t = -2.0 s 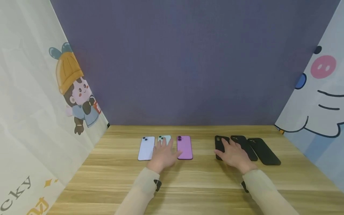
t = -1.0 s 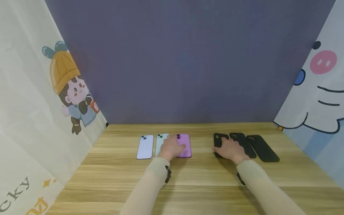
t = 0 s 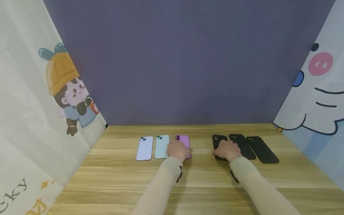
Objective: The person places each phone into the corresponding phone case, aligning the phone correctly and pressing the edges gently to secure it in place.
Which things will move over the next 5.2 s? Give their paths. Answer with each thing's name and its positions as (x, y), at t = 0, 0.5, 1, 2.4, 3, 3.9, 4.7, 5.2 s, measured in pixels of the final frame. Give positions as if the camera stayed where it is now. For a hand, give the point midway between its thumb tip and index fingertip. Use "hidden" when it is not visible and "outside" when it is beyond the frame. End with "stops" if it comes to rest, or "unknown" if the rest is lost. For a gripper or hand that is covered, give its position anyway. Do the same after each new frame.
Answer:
black phone case: (221, 147) (219, 148) (219, 148) (217, 149) (212, 148) (206, 141) (199, 141) (197, 142)
right hand: (219, 151) (219, 151) (220, 151) (216, 154) (212, 155) (208, 145) (198, 146) (196, 146)

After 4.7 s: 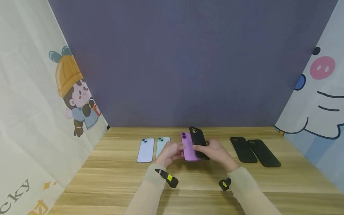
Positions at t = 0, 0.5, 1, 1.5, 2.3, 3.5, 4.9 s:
black phone case: (199, 143) (197, 144) (195, 145) (194, 146) (194, 147) (193, 148) (194, 155)
right hand: (199, 148) (197, 148) (195, 150) (197, 148) (200, 148) (199, 150) (205, 144)

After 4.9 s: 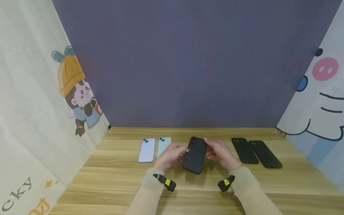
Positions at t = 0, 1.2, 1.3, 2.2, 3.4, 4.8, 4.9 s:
left hand: (190, 153) (193, 157) (193, 158) (195, 155) (183, 145) stops

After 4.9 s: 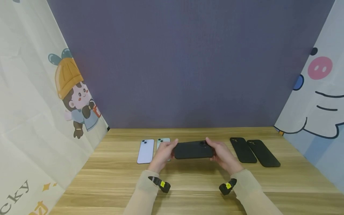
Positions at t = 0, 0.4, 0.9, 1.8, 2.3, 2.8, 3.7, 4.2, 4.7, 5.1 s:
black phone case: (194, 150) (196, 148) (196, 146) (197, 147) (197, 151) (195, 157) (191, 144) (191, 147) (189, 144) (188, 143)
left hand: (180, 145) (182, 147) (182, 154) (183, 153) (184, 150) (186, 155) (184, 147) (188, 151) (187, 149) (184, 148)
right hand: (206, 143) (208, 141) (210, 140) (210, 141) (208, 142) (205, 144) (199, 149) (200, 150) (197, 152) (198, 157)

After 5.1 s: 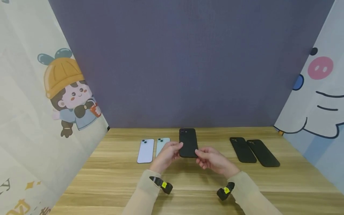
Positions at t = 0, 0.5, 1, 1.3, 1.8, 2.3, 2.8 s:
black phone case: (188, 143) (188, 145) (187, 147) (186, 148) (183, 148) (180, 145) (180, 145)
left hand: (185, 148) (186, 148) (191, 149) (191, 151) (187, 149) (184, 148) (184, 149)
right hand: (198, 157) (197, 158) (196, 162) (194, 163) (199, 161) (211, 156) (222, 150)

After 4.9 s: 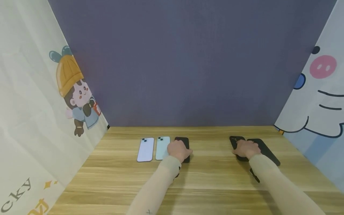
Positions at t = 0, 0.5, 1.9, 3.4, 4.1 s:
left hand: (188, 155) (188, 153) (167, 151) (167, 148) (162, 147)

